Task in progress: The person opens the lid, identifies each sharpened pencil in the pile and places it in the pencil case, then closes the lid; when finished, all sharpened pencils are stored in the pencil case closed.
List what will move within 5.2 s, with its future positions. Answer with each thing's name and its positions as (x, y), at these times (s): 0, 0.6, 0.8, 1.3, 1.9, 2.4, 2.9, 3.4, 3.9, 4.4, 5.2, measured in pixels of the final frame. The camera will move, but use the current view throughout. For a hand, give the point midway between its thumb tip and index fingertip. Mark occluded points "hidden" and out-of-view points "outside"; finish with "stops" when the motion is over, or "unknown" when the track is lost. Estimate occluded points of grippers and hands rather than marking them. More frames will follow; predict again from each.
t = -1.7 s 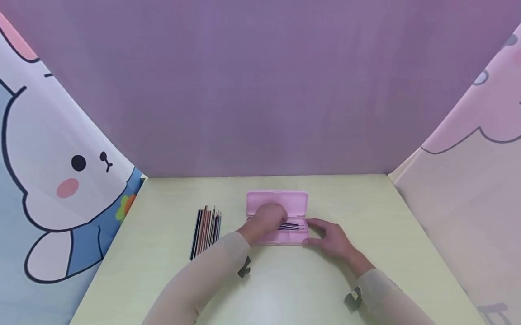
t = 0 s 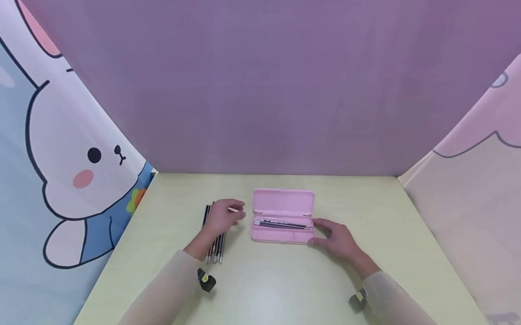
black pencil: (216, 242) (216, 242) (216, 242) (216, 242) (217, 229) (215, 228) (213, 223) (222, 217) (246, 217) (277, 217) (283, 220)
left hand: (243, 210) (217, 220) (217, 224) (217, 223) (218, 224) (214, 223) (210, 220) (220, 217) (246, 217) (274, 217) (281, 220)

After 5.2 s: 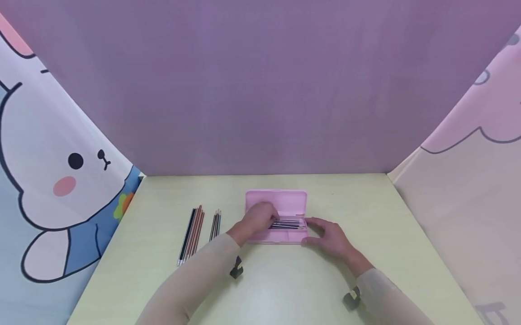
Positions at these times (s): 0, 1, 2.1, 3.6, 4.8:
dark striped pencil: (212, 230) (212, 230) (212, 230) (207, 239) (229, 221)
left hand: (274, 220) (248, 211) (210, 227) (209, 228) (231, 213)

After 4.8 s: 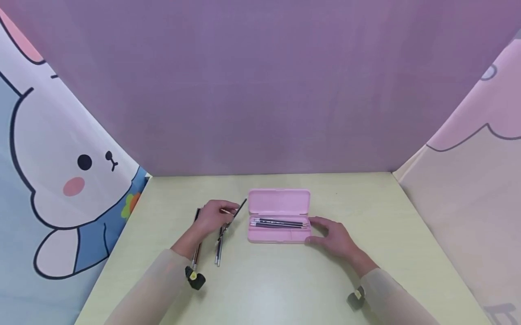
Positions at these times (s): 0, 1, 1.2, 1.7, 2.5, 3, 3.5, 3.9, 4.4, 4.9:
dark striped pencil: (232, 219) (270, 212) (276, 215) (280, 217) stops
left hand: (235, 213) (278, 212) (282, 213) (285, 213) (268, 209) (228, 212) (220, 222) stops

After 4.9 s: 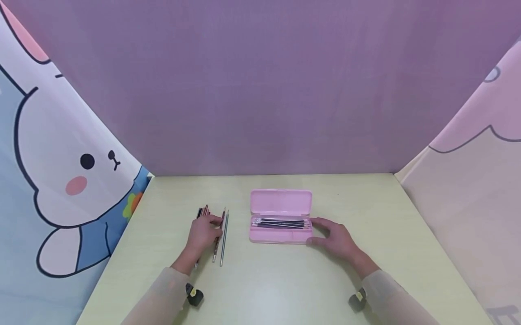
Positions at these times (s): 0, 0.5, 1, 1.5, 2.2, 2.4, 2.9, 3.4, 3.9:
red pencil: (219, 235) (218, 234) (225, 228) (249, 218) (272, 220) (276, 221) (282, 221) stops
left hand: (219, 227) (219, 224) (226, 219) (251, 215) (276, 217) (280, 219) (283, 222) (280, 218) (271, 213)

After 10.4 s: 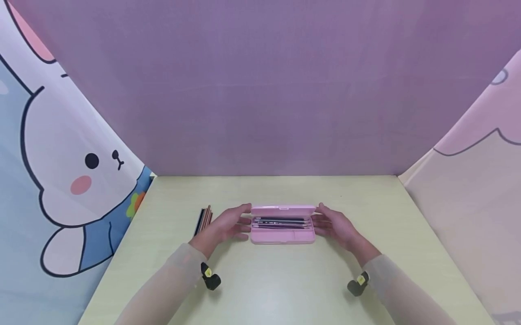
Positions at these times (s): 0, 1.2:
left hand: (250, 209) (251, 228)
right hand: (314, 208) (310, 227)

